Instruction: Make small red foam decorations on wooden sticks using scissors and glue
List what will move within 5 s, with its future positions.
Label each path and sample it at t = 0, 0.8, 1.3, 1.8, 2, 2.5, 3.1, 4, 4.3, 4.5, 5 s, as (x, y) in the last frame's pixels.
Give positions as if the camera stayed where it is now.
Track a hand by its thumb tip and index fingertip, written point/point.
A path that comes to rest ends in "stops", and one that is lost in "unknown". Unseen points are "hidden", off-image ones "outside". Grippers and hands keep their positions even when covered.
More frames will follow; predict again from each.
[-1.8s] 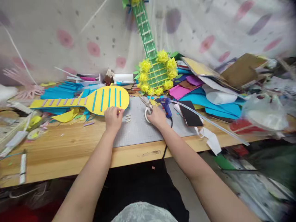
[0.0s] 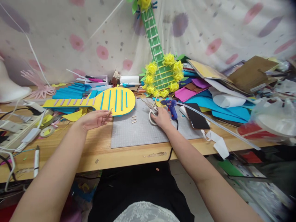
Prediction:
short wooden stick: (111, 111) (130, 119) (129, 113) (126, 117) (126, 116) (123, 113) (131, 112) (134, 114) (135, 114) (134, 114) (130, 110)
small cut wooden stick piece: (134, 117) (134, 117) (134, 117) (134, 117) (134, 117) (134, 117) (138, 111) (136, 112) (136, 112) (136, 112) (138, 109)
left hand: (110, 113)/(111, 113) (132, 119)/(131, 119) (129, 115)/(130, 112) (128, 117)/(126, 117) (127, 117)/(127, 116) (121, 111)/(124, 112) (131, 110)/(130, 112) (135, 114)/(136, 115) (135, 115)/(136, 115) (136, 115)/(136, 114) (130, 112)/(130, 111)
right hand: (152, 113)/(155, 111) (154, 112)/(154, 110) (155, 113)/(155, 111) (155, 113)/(158, 112) (148, 113)/(149, 112) (134, 113)/(135, 115) (137, 107)/(138, 107) (135, 111)/(137, 110) (135, 111)/(137, 111) (135, 111)/(137, 111) (137, 110)/(137, 109)

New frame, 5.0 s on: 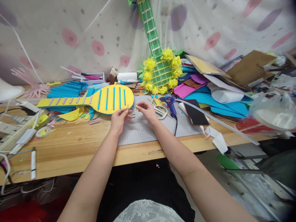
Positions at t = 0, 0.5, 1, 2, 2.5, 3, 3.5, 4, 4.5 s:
white-handled scissors: (158, 110) (158, 110) (158, 110) (152, 107) (137, 115) (137, 115) (137, 114) stops
small cut wooden stick piece: (136, 107) (137, 111) (133, 111) (138, 118) hidden hidden hidden hidden hidden
left hand: (129, 110)/(129, 109) (130, 114)/(129, 113) (133, 112)/(132, 110) (130, 109)/(130, 110) (132, 110)/(129, 111) (132, 110)/(130, 114) (132, 110)/(130, 114) (132, 111)/(130, 115) (131, 112)/(133, 116)
right hand: (136, 107)/(136, 107) (137, 113)/(135, 112) (131, 113)/(131, 114) (153, 114)/(154, 110) (135, 121)/(140, 114) (133, 121)/(140, 114) (137, 117)/(141, 114) stops

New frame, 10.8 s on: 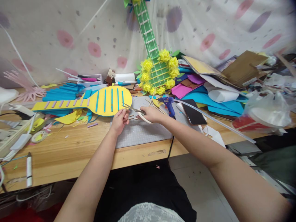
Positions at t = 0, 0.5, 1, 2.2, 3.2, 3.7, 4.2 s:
white-handled scissors: (138, 113) (136, 114) (137, 114) (135, 115) (137, 110) (141, 106) (142, 101)
left hand: (127, 109)/(129, 112) (129, 111)/(130, 114) (130, 112)/(129, 116) (122, 113)/(116, 118) (136, 108)/(131, 105) (152, 107)/(144, 105) (151, 104)/(145, 104)
right hand: (136, 117)/(141, 115) (134, 119)/(139, 115) (135, 119)/(140, 115) (134, 120)/(139, 116) (134, 112)/(139, 114) (137, 104)/(134, 110) (140, 102)/(137, 108)

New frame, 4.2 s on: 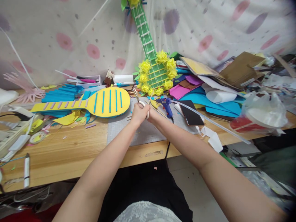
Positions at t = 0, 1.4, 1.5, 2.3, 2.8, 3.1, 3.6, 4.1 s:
white-handled scissors: (140, 102) (139, 116) (139, 117) (138, 117) (137, 116) stops
left hand: (148, 106)/(142, 105) (128, 113)/(127, 115) (128, 113)/(127, 115) (129, 113)/(128, 116) (128, 112)/(128, 114) (127, 111)/(128, 115) (128, 112)/(129, 115) (129, 113)/(130, 117)
right hand: (137, 103)/(135, 109) (140, 118)/(142, 117) (139, 118)/(142, 117) (139, 119)/(142, 117) (137, 119)/(140, 117) (136, 118)/(140, 117) (134, 119)/(138, 116) (136, 118)/(139, 116)

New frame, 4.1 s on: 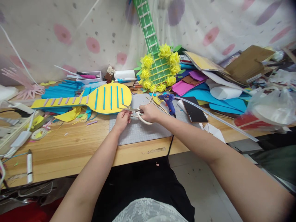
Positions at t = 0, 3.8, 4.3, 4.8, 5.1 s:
white-handled scissors: (137, 113) (147, 103) (148, 103) (143, 101) (143, 101)
yellow foam guitar with blue stripes: (96, 100) (93, 96) (83, 108) (87, 104) (87, 104)
left hand: (131, 109)/(131, 114) (84, 106)/(86, 98) (67, 111)/(76, 105) (100, 92)/(99, 91) (109, 93)/(108, 94)
right hand: (138, 115)/(141, 113) (149, 106)/(150, 104) (149, 106)/(150, 105) (145, 103)/(147, 101) (145, 103)/(147, 101)

